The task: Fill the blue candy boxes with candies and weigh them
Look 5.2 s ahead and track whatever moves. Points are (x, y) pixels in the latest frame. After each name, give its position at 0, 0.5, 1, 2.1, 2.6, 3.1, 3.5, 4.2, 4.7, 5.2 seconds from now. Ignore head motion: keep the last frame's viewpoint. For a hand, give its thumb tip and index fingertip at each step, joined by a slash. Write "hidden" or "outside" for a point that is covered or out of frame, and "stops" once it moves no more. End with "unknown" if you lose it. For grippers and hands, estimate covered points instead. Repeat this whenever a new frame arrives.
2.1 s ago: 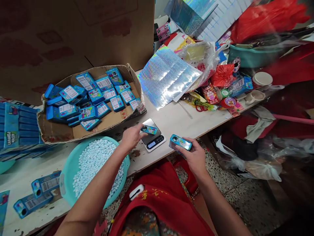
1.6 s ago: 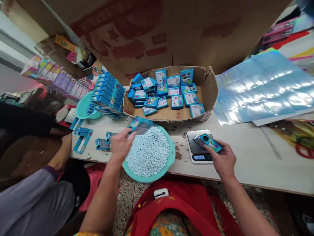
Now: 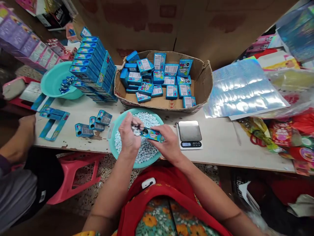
blue candy box: (153, 135) (150, 133) (197, 128) (194, 130) stops
blue candy box: (146, 88) (146, 88) (147, 87) (155, 154) (134, 134) (147, 132) (142, 132) (144, 128) (146, 127) (155, 129)
left hand: (128, 112)/(132, 124) (128, 110)/(134, 120) (154, 92)/(148, 84) (139, 122)/(132, 118) unknown
right hand: (148, 138)/(149, 129) (149, 138)/(150, 128) (197, 128)/(200, 123) (162, 152)/(160, 143) (135, 129)/(144, 120) (139, 138)/(141, 126) (136, 138)/(138, 129) (139, 132)/(141, 123) (143, 131)/(145, 122) (151, 132)/(154, 123)

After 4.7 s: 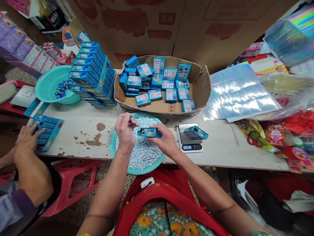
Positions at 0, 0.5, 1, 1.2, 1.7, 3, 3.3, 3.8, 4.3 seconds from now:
blue candy box: (149, 132) (157, 135) (143, 139) (142, 138) (145, 136) (145, 132) (146, 133) (145, 136) (154, 135)
left hand: (130, 114)/(133, 117) (146, 128)/(145, 128) (123, 121)/(125, 126) (123, 119)/(124, 123) (127, 116)/(128, 121) (121, 118)/(125, 121) (140, 133)/(140, 131) (121, 118)/(126, 128) (123, 114)/(128, 121)
right hand: (149, 138)/(150, 129) (156, 139)/(160, 130) (142, 143)/(142, 135) (140, 143)/(140, 135) (143, 140)/(145, 131) (146, 138)/(149, 129) (147, 139)/(152, 129) (147, 141)/(148, 133) (153, 141)/(157, 132)

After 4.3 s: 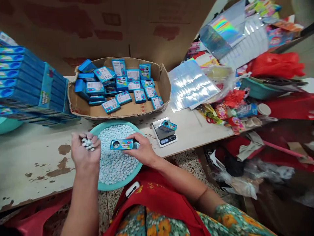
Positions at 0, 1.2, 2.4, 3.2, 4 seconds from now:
blue candy box: (168, 126) (173, 124) (173, 124) (137, 120) (57, 146)
blue candy box: (123, 144) (190, 148) (188, 149) (175, 129) (170, 127)
left hand: (83, 132)/(90, 139) (170, 122)/(173, 121) (124, 140)/(122, 141) (130, 128)/(128, 128) (87, 145)/(89, 154)
right hand: (124, 151)/(126, 140) (194, 149)/(195, 145) (191, 151)/(193, 147) (177, 131)/(180, 127) (191, 138)/(189, 136)

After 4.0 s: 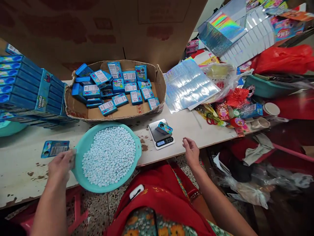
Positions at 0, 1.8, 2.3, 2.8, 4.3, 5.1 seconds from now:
blue candy box: (165, 128) (57, 168) (55, 164) (54, 156) (166, 124) (37, 180)
blue candy box: (147, 94) (147, 94) (145, 92) (146, 80) (198, 147) (162, 140)
left hand: (76, 148)/(79, 156) (62, 166)/(45, 173) unknown
right hand: (185, 141)/(185, 138) (141, 89)/(142, 82) (141, 99)/(145, 84) (144, 87)/(148, 81) (194, 150)/(197, 147) (155, 147)/(159, 139)

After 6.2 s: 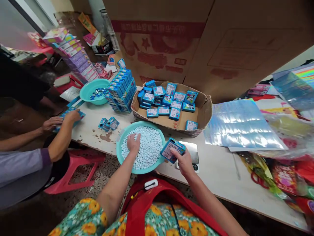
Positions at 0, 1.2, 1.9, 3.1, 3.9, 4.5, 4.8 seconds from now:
blue candy box: (172, 150) (142, 140) (141, 137) (145, 136) (153, 135) (144, 138) (144, 139)
left hand: (139, 135)/(137, 134) (128, 123)/(129, 127) (129, 118)/(131, 125) (122, 119)/(129, 121) (138, 129)/(138, 134) (129, 120)/(131, 125) (130, 120)/(132, 124)
right hand: (172, 149)/(175, 146) (142, 144)/(141, 138) (140, 141)/(142, 133) (144, 139)/(147, 133) (150, 139)/(154, 134) (140, 141)/(142, 135) (141, 141)/(143, 135)

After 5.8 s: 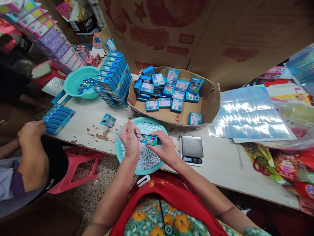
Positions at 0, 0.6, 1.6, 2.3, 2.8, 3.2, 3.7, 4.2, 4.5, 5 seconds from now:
blue candy box: (149, 140) (178, 141) (194, 146) stops
blue candy box: (195, 119) (195, 119) (191, 111) (162, 137) (147, 138) (153, 142) (149, 138) stops
left hand: (132, 120)/(135, 130) (142, 131)/(140, 130) (138, 130)/(137, 130) (135, 128)/(136, 129) (132, 127)/(133, 129) unknown
right hand: (146, 144)/(148, 135) (181, 145)/(185, 138) (189, 111)/(194, 103) (160, 142)/(159, 131) (153, 133)/(149, 126) (153, 144)/(156, 129) (144, 143)/(147, 135) (144, 141)/(146, 134) stops

